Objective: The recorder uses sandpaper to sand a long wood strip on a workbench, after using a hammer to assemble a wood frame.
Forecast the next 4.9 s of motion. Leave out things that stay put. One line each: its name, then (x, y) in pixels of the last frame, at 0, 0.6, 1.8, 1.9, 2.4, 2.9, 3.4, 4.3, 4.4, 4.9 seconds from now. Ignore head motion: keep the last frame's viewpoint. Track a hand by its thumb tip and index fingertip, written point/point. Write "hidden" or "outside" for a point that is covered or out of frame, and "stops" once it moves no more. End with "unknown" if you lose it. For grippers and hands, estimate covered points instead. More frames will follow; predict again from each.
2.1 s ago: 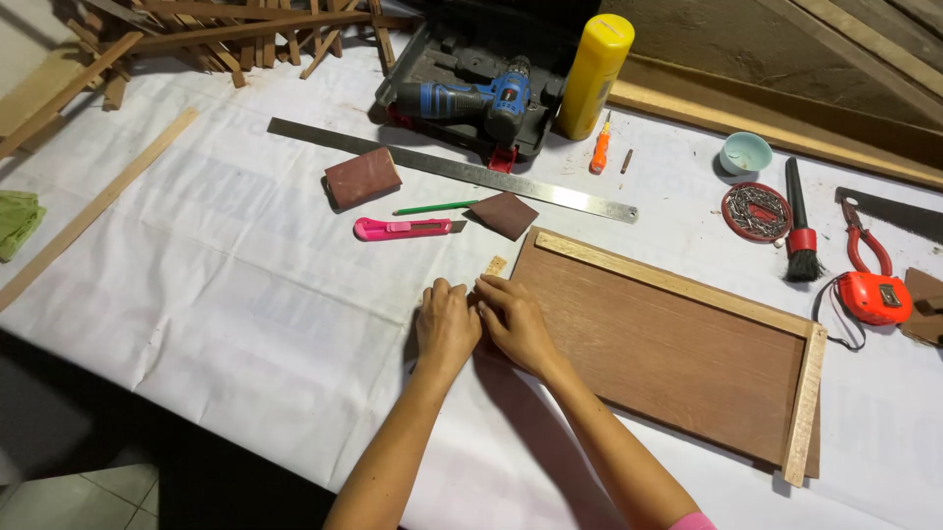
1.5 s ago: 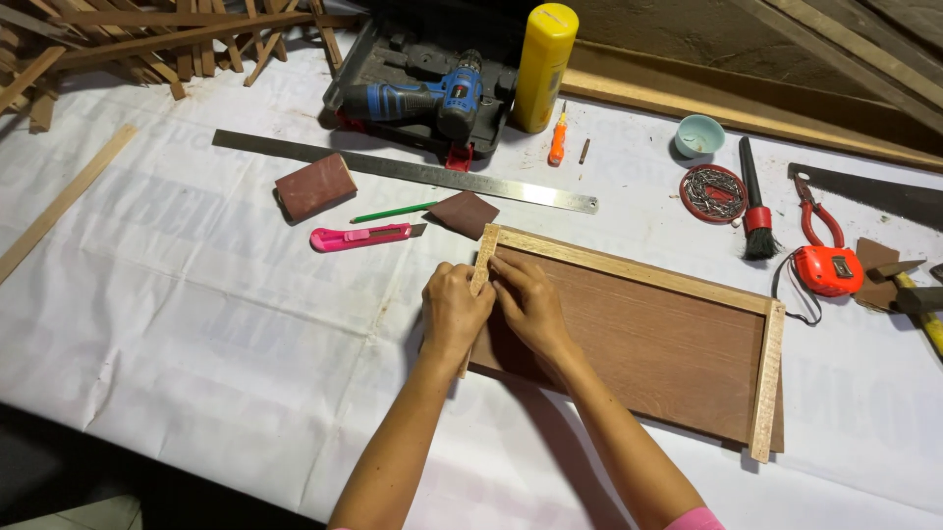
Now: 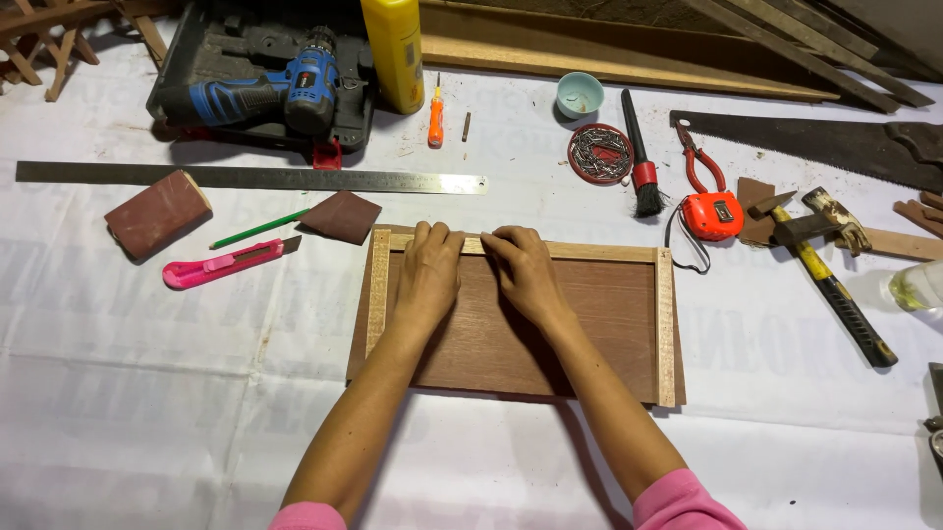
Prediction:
left hand: (448, 254)/(457, 236) (415, 273)/(383, 243) (402, 273)/(380, 250) (402, 273)/(381, 251) (400, 276)/(376, 251) (399, 298)/(383, 272) (466, 303)/(460, 283) (589, 157)/(592, 151) (589, 159)/(590, 149) (601, 143)/(599, 144)
right hand: (493, 257)/(484, 235) (463, 257)/(458, 231) (461, 248)/(456, 229) (460, 249)/(455, 229) (462, 250)/(455, 227) (426, 294)/(417, 265) (478, 315)/(472, 279) (619, 161)/(617, 148) (614, 162)/(613, 149) (618, 148)/(617, 147)

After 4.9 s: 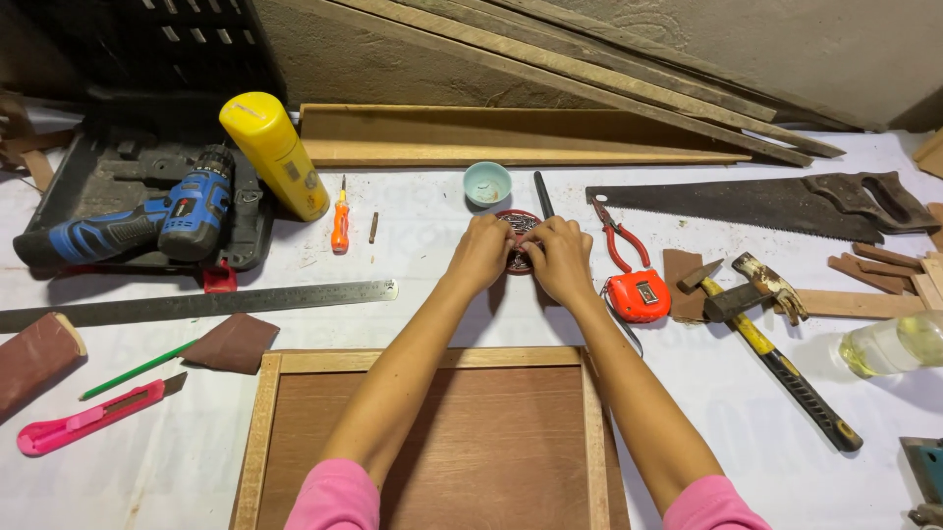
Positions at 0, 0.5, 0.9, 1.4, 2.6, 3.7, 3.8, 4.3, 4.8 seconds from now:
short-handled claw hammer: (753, 291) (753, 291) (753, 291) (753, 291) (740, 279) (706, 272) (687, 278) (501, 343) (343, 393)
small metal nail: hidden (522, 238) (509, 275) (518, 363) (788, 325) (754, 309) (738, 315) (539, 375) (368, 419)
left hand: (509, 240)/(508, 241) (504, 234)/(509, 229) (506, 278)/(499, 278) (525, 366)/(514, 365) (761, 314)/(772, 296) (739, 296)/(718, 264) (733, 308)/(703, 283) (531, 405)/(500, 397) (347, 465)/(320, 431)
right hand: (525, 246)/(525, 244) (532, 240)/(532, 240) (516, 281)/(519, 272) (534, 382)/(531, 363) (788, 332)/(787, 325) (766, 319)/(764, 311) (742, 324)/(744, 315) (549, 385)/(547, 371) (379, 431)/(373, 419)

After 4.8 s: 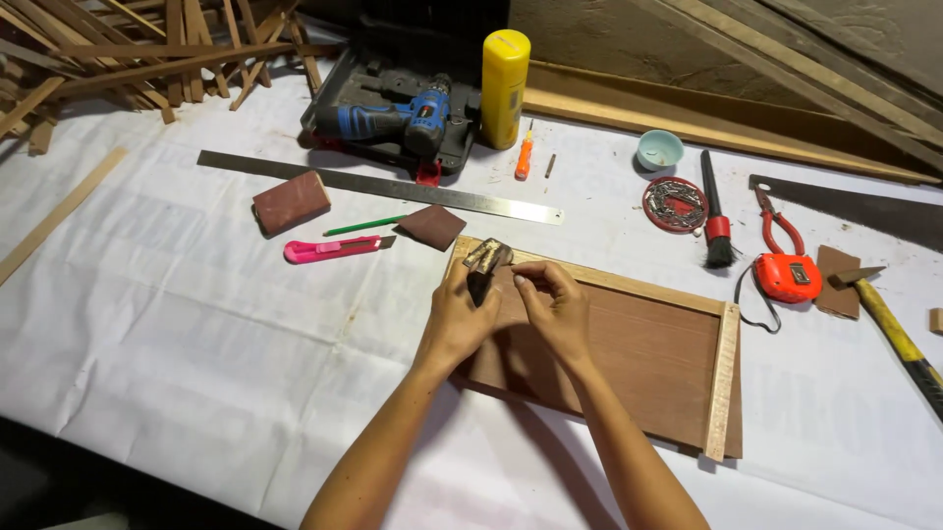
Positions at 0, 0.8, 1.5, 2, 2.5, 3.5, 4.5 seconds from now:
short light wood strip: (454, 265) (414, 253) (414, 245) (408, 236) (416, 245) stops
L-shaped light wood frame: (601, 280) (583, 262) stops
short-handled claw hammer: (483, 266) (446, 228) (444, 232) (430, 222) (448, 228) stops
small metal nail: (513, 269) (482, 239) (472, 243) (471, 243) (471, 243) (472, 243) hidden
left hand: (498, 287)/(483, 260) (468, 261)/(436, 231) (464, 261)/(438, 235) (450, 249)/(426, 227) (461, 258)/(437, 229) stops
right hand: (518, 281)/(516, 271) (490, 247)/(486, 240) (479, 251)/(476, 247) (479, 249)/(477, 245) (480, 250)/(478, 245) (480, 250)/(478, 246) (474, 234)/(472, 228)

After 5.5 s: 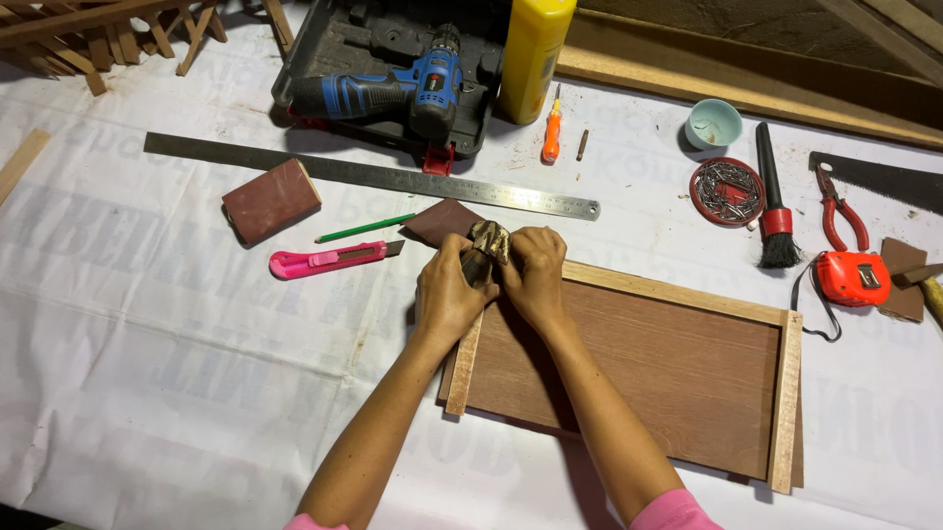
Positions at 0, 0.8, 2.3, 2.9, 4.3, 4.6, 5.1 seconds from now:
short-handled claw hammer: (485, 250) (480, 247) (461, 244) (479, 244) (482, 231) (486, 235) (485, 227)
left hand: (498, 288)/(470, 252) (498, 282)/(468, 249) (493, 285)/(461, 253) (484, 262)/(468, 239) (489, 251)/(470, 230) (491, 256)/(467, 234) (492, 250)/(473, 228)

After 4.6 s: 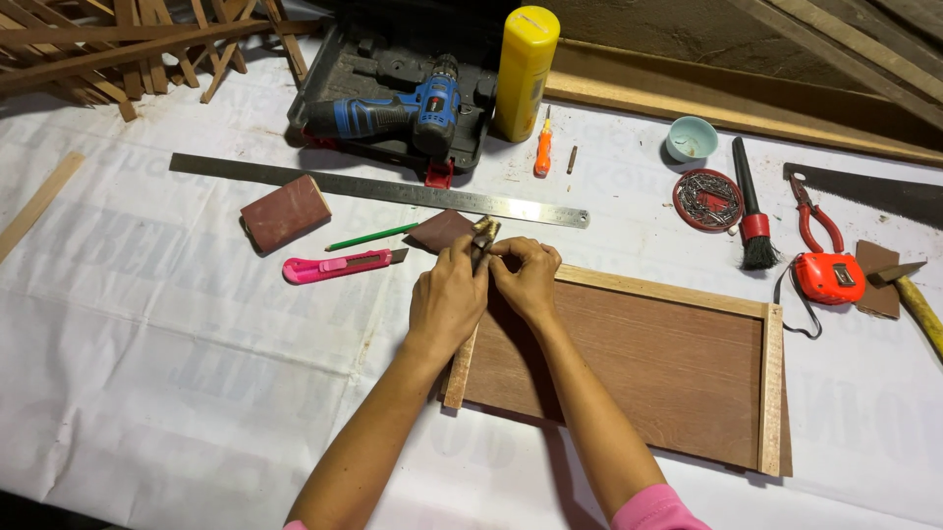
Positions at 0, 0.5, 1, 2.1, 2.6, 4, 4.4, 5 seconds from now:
short-handled claw hammer: (482, 240) (480, 232) (481, 241) (459, 252) (460, 254) (459, 263) stops
left hand: (486, 259)/(464, 240) (486, 252)/(469, 234) (485, 261)/(466, 243) (494, 297)/(457, 260) (483, 293)/(453, 256) (475, 292)/(452, 268) stops
right hand: (493, 258)/(493, 254) (493, 257)/(492, 257) (495, 254)/(495, 252) (493, 264)/(492, 232) (495, 261)/(488, 245) (481, 253)/(485, 246) stops

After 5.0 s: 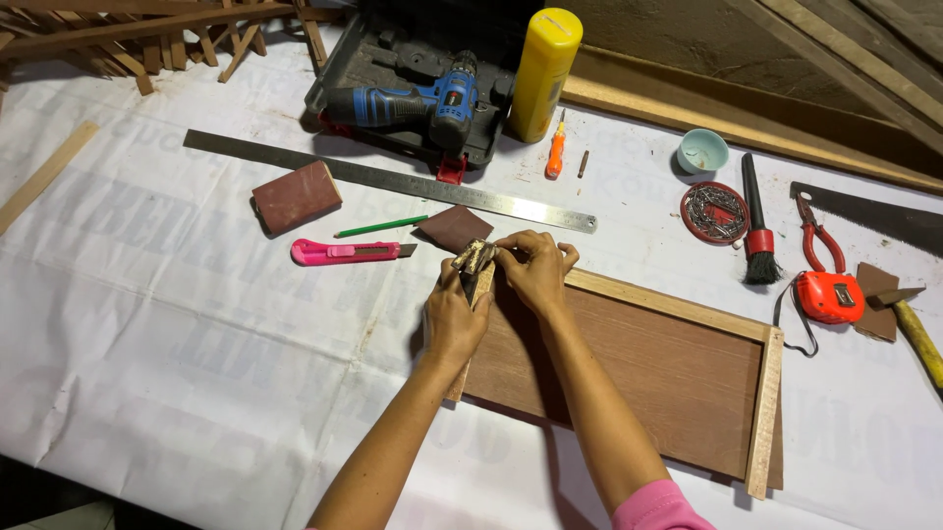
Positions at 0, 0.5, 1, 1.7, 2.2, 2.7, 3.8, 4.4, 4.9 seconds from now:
short light wood strip: (471, 336) (468, 338) (468, 338) (468, 338) (470, 332) (470, 326) (470, 321) (468, 320) (485, 265)
short-handled claw hammer: (473, 264) (492, 246) (492, 232) (500, 230) (493, 241) (473, 240) (466, 252) (467, 254) (531, 276)
left hand: (490, 294)/(471, 267) (490, 269)/(478, 244) (495, 254)/(477, 228) (501, 253)/(483, 220) (494, 259)/(480, 235) (488, 264)/(476, 263) (492, 288)/(467, 267) (481, 276)/(461, 260) (520, 293)/(515, 270)
right hand: (495, 251)/(498, 250) (496, 253)/(502, 251) (499, 252)/(499, 249) (502, 255)/(509, 248) (502, 257)/(509, 249) (503, 268)/(508, 245) (500, 263)/(505, 242) (506, 270)/(509, 245) (537, 294)/(552, 246)

